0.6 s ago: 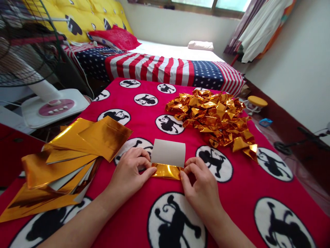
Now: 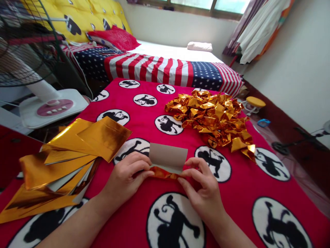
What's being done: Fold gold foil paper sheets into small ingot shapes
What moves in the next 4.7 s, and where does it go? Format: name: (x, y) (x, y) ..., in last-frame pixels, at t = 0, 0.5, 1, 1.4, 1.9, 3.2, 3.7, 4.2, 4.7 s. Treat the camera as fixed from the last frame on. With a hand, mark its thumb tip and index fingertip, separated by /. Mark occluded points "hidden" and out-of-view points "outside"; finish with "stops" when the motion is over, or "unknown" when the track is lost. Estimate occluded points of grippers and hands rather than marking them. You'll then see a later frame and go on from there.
gold foil paper sheet with white backing: (168, 161) (165, 159) (163, 161) (162, 160) (162, 160) (166, 157) (165, 155) (165, 154) (164, 153)
left hand: (151, 170)/(151, 173) (149, 169)/(149, 171) (147, 170)/(147, 170) (146, 168)/(144, 163) (145, 169)/(144, 165) (153, 163)/(144, 164) (158, 168)/(155, 159) (156, 165)/(153, 158) (156, 165)/(154, 158)
right hand: (184, 177)/(181, 178) (180, 176)/(177, 183) (179, 172)/(182, 181) (177, 172)/(181, 179) (177, 172)/(181, 180) (176, 165)/(178, 162) (175, 166)/(176, 164) (177, 167)/(178, 174) (177, 165)/(179, 174)

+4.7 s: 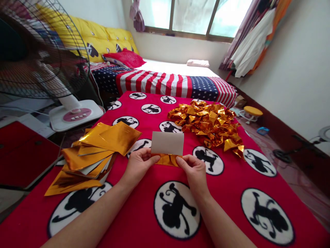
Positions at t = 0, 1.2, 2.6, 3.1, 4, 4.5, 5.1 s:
gold foil paper sheet with white backing: (168, 148) (166, 154) (167, 155) (167, 155) (166, 155) (167, 154) (171, 145)
left hand: (161, 157)/(160, 153) (159, 160)/(161, 160) (162, 165)/(166, 162) (161, 166)/(166, 162) (160, 191)/(169, 170) (157, 186)/(166, 165) (160, 172)/(162, 154)
right hand: (178, 157)/(179, 165) (176, 162)/(178, 167) (168, 180)/(166, 167) (183, 176)/(182, 163) (174, 182)/(170, 172) (175, 179)/(172, 168) (176, 167)/(172, 157)

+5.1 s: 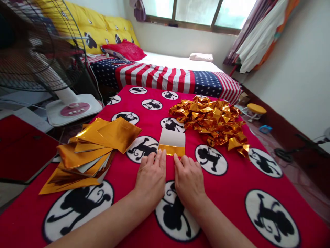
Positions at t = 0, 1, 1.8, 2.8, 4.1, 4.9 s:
left hand: (161, 171)/(163, 151) (160, 171)/(166, 157) (161, 171)/(167, 157) (167, 160)/(170, 154) (159, 157)/(164, 154) (159, 149)/(158, 148)
right hand: (177, 166)/(174, 155) (185, 164)/(182, 154) (178, 162)/(174, 150) (182, 163)/(179, 153) (180, 146)/(187, 137) (187, 147)/(183, 143)

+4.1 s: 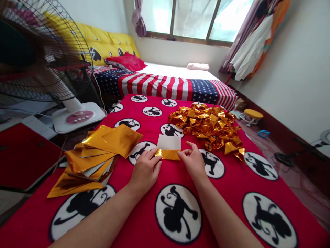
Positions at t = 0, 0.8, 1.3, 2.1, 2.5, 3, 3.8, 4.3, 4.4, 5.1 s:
gold foil paper sheet with white backing: (169, 147) (169, 146) (163, 164) (173, 161) (175, 161) (176, 161) (178, 159) (176, 158) (177, 158) (180, 156)
left hand: (160, 161)/(164, 158) (159, 153)/(159, 152) (158, 149)/(157, 151) (159, 152)/(157, 147) (162, 159)/(155, 147) (164, 159)/(164, 152) (163, 158)/(159, 159) (160, 155)/(158, 156) (161, 156)/(158, 157) (155, 153)/(153, 152)
right hand: (179, 151)/(185, 142) (185, 151)/(181, 148) (189, 151)/(187, 142) (187, 150)/(189, 147) (188, 149)/(191, 146) (186, 149)/(188, 148) (191, 149)/(194, 145) (191, 149)/(193, 146) (192, 149)/(194, 145) (195, 148)/(198, 144)

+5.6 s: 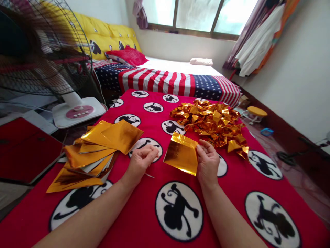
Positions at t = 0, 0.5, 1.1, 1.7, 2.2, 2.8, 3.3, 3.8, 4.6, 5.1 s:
gold foil paper sheet with white backing: (181, 154) (173, 161) (170, 162) (168, 158) (167, 156) (170, 154) (169, 153) (169, 153) (170, 153) (170, 156)
left hand: (159, 150)/(151, 166) (160, 147)/(157, 136) (166, 158)/(167, 146) (164, 153)/(166, 151) (163, 153)/(164, 154) (164, 153)/(163, 155) (163, 152)/(162, 152) (163, 153)/(162, 152) (163, 151)/(158, 147) (163, 151)/(160, 147)
right hand: (198, 145)/(201, 141) (187, 149)/(188, 144) (178, 155)/(179, 149) (176, 155)/(176, 152) (177, 155)/(178, 153) (175, 157)/(179, 160) (182, 152)/(183, 151) (182, 151)/(185, 152) (183, 151)/(188, 151) (183, 150)/(185, 147)

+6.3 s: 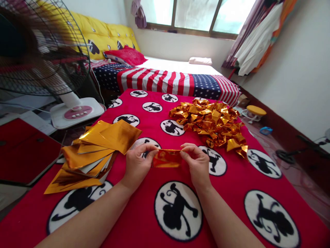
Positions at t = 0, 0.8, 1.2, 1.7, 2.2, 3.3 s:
gold foil paper sheet with white backing: (167, 158) (168, 161) (169, 166) (167, 168) (167, 169) (166, 161)
left hand: (157, 150)/(157, 151) (164, 153)/(162, 150) (163, 153)/(162, 153) (165, 155)/(165, 157) (166, 157)/(166, 158) (158, 149)/(161, 153)
right hand: (181, 151)/(183, 152) (181, 151)/(184, 154) (173, 156)/(176, 152) (170, 157)/(172, 159) (170, 157)/(172, 159) (176, 153)/(176, 153)

